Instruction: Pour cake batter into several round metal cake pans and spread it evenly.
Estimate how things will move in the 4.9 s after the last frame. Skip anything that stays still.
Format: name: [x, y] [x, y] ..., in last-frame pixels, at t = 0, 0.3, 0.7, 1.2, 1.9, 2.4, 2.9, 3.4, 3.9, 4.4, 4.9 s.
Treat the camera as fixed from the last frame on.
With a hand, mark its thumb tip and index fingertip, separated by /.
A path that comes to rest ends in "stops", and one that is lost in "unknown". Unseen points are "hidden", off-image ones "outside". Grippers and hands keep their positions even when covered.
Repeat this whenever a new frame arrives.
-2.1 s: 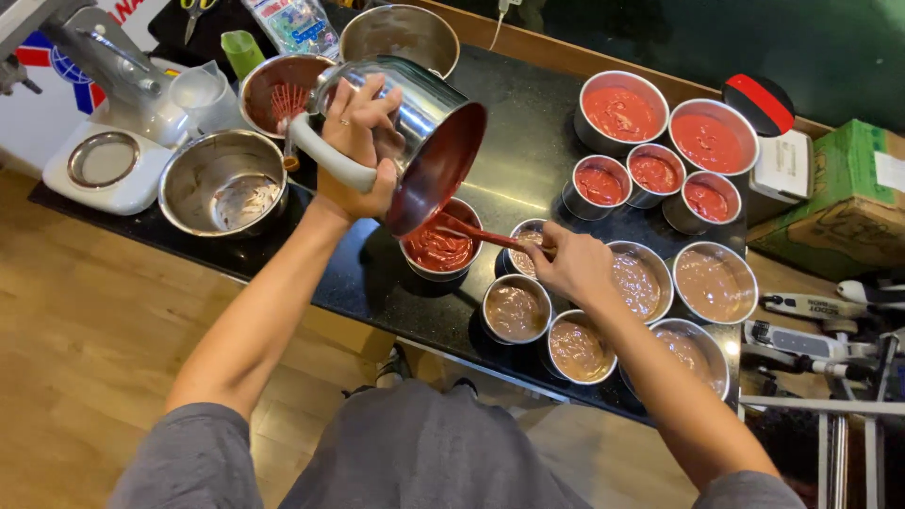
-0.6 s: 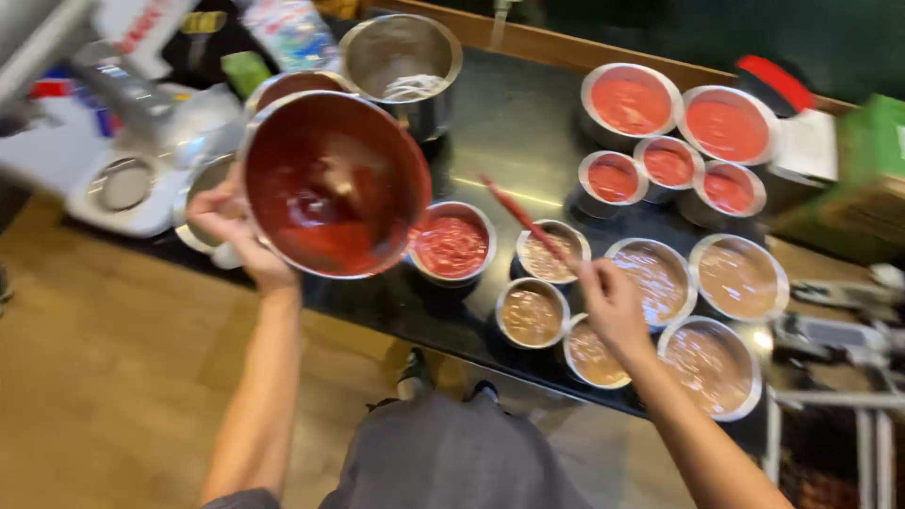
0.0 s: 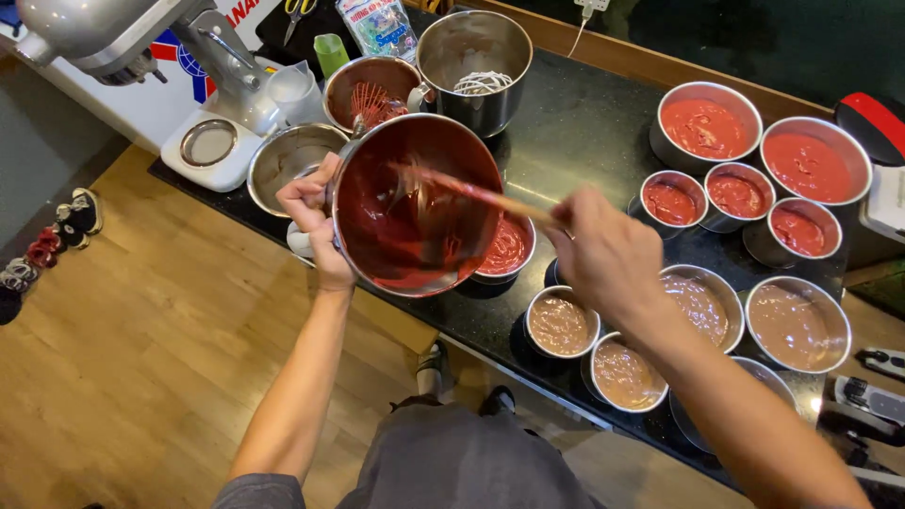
steel mixing bowl with handle and red batter: [414, 204] [424, 200] [498, 182] [535, 151] [545, 119] [532, 112] [528, 103] [500, 110] [521, 142] [479, 133] [446, 132]
red spatula with wooden handle: [474, 192] [488, 188] [512, 181] [563, 166] [631, 147] [629, 147] [529, 222] [537, 251] [551, 247] [536, 198] [572, 194]
left hand: [334, 218]/[317, 187] [354, 216]/[333, 175] [452, 190]/[443, 158] [484, 174]/[474, 141] [490, 177]/[477, 149] [487, 168]/[474, 143] [485, 160]/[474, 135] [470, 151]/[458, 126] [498, 169]/[494, 137] [445, 133]/[433, 97] [410, 122]/[397, 89]
right hand: [542, 222]/[567, 211] [448, 188]/[454, 179] [538, 185]/[539, 172] [596, 149]/[611, 150] [619, 174]/[633, 184] [623, 179]/[641, 188] [578, 254]/[598, 254] [583, 283]/[598, 282] [593, 273]/[608, 266] [578, 252]/[603, 254] [652, 222]/[675, 234]

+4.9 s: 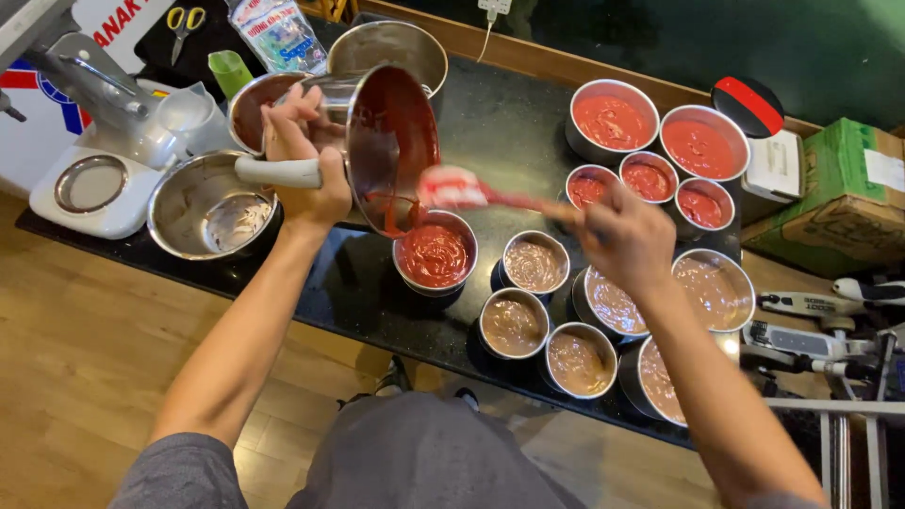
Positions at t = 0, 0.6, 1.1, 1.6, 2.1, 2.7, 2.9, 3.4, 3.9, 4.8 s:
steel mixing bowl with handle and red batter: [363, 148] [355, 145] [334, 159] [400, 186] [501, 143] [523, 130] [520, 126] stops
red spatula with wooden handle: [498, 198] [459, 240] [479, 254] [449, 238] [605, 146] [643, 117] [651, 104] [641, 106] [647, 117] [645, 114]
left hand: [323, 142]/[304, 108] [346, 159]/[326, 108] [307, 181]/[230, 137] [338, 200]/[315, 183] [447, 149]/[427, 139] [474, 130]/[469, 126] stops
right hand: [574, 217]/[595, 226] [522, 273]/[539, 273] [520, 282]/[540, 283] [510, 276]/[534, 275] [637, 206]/[642, 217] [656, 131]/[673, 128] [660, 122]/[674, 120] [659, 128]/[665, 120] [662, 132]/[676, 129] [661, 140]/[674, 147]

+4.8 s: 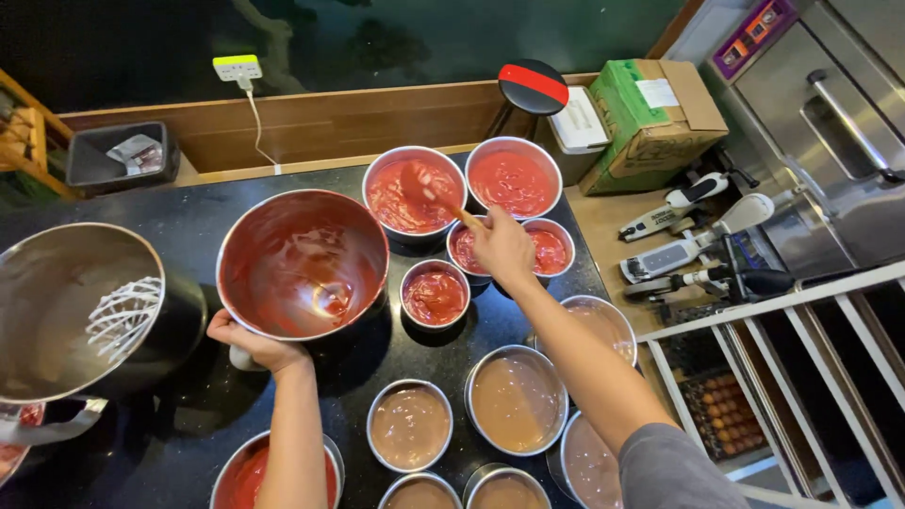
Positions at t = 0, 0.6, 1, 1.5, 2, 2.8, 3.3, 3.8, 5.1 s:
steel mixing bowl with handle and red batter: [303, 267] [304, 273] [304, 276] [303, 274] [303, 272] [304, 273] [288, 243] [292, 237] [290, 244]
red spatula with wooden handle: [443, 202] [520, 164] [537, 206] [554, 187] [545, 193] [536, 198] [546, 194] [550, 183] [546, 184]
left hand: [230, 315]/[234, 310] [227, 323]/[236, 314] [228, 324]/[235, 314] [217, 328]/[234, 309] [225, 321]/[233, 308] [230, 321]/[238, 312] [206, 304]/[231, 265] [200, 285]/[233, 253] outside
right hand: [474, 225]/[490, 226] [550, 202]/[567, 219] [557, 215]/[576, 218] [574, 212]/[586, 209] [570, 214]/[582, 211] [549, 204]/[566, 211] [576, 221]/[591, 218] [572, 216]/[586, 217] [565, 212]/[582, 227]

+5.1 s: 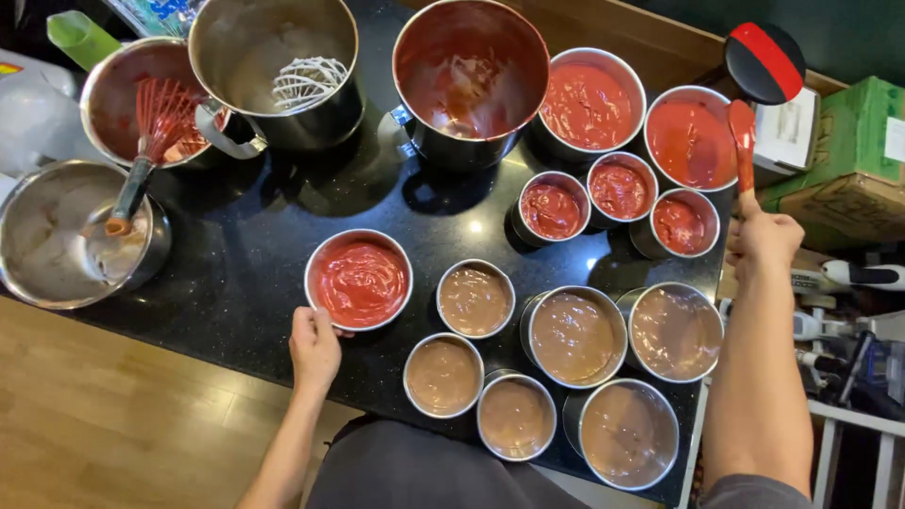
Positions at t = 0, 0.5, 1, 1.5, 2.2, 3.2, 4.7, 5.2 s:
red spatula with wooden handle: [744, 153] [757, 166] [718, 171] [809, 168] [855, 138] [705, 120] [614, 121] [664, 86]
medium round cake pan with red batter: [359, 280] [431, 254] [628, 229] [748, 120] [818, 107] [653, 121] [565, 126] [587, 112]
left hand: [324, 306]/[329, 316] [372, 282]/[376, 293] [520, 238]/[515, 253] [641, 122]/[622, 136] [725, 101]/[703, 119] [586, 129]/[579, 145] [497, 150]/[492, 168] [534, 126]/[529, 142]
right hand: [746, 191]/[756, 217] [755, 198]/[778, 221] [732, 195]/[742, 211] [822, 229]/[832, 247] [894, 208]/outside [754, 186]/[767, 208] [625, 143]/[641, 164] [694, 146]/[706, 169]

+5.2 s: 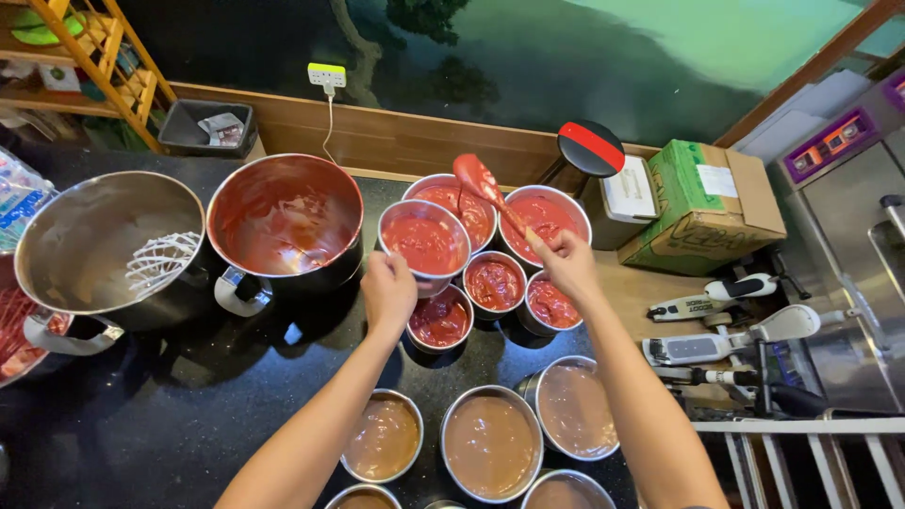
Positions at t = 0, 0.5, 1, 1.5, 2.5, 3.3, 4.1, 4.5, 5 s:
red spatula with wooden handle: [495, 199] [473, 241] [487, 243] [537, 248] [583, 323] [613, 327] [602, 304] [538, 307] [516, 308]
medium round cake pan with red batter: [423, 246] [440, 227] [437, 227] [459, 241] [481, 255] [496, 260] [543, 275] [479, 278] [397, 305]
left hand: [396, 252]/[397, 265] [410, 232]/[406, 240] [403, 241]/[402, 249] [424, 250]/[424, 263] [450, 259]/[446, 273] [466, 263]/[460, 274] [507, 272]/[500, 285] [436, 286]/[436, 298] [352, 320]/[356, 332]
right hand: [533, 241]/[548, 256] [529, 275]/[549, 279] [531, 278]/[551, 284] [602, 296]/[616, 312] [610, 335]/[625, 336] [654, 374]/[672, 390] [651, 354]/[677, 365] [587, 359]/[614, 367] [563, 361]/[578, 376]

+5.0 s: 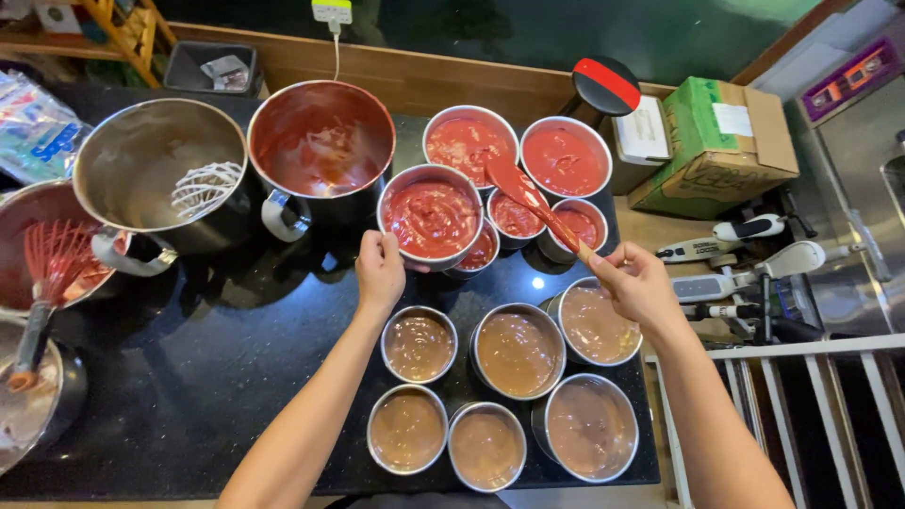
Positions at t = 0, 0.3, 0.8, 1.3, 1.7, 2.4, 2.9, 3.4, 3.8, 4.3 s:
red spatula with wooden handle: [544, 213] [495, 248] [502, 258] [528, 234] [478, 240] [485, 231] [568, 203] [531, 220] stops
medium round cake pan with red batter: [430, 218] [378, 252] [382, 254] [401, 233] [417, 222] [444, 215] [439, 205] [359, 276] [304, 312] [345, 282]
left hand: [390, 233]/[393, 245] [340, 270]/[342, 284] [345, 271]/[346, 284] [372, 251]/[369, 261] [373, 239]/[370, 251] [393, 233]/[395, 245] [401, 218]/[404, 231] [311, 296]/[317, 308] [264, 343]/[273, 356] [307, 312]/[310, 320]
right hand: [590, 259]/[604, 272] [528, 270]/[545, 271] [542, 280]/[571, 295] [591, 281]/[605, 295] [523, 286]/[546, 288] [534, 287]/[558, 293] [597, 247]/[610, 264] [555, 248]/[580, 266] [557, 244]/[586, 260] [555, 252]/[583, 269]

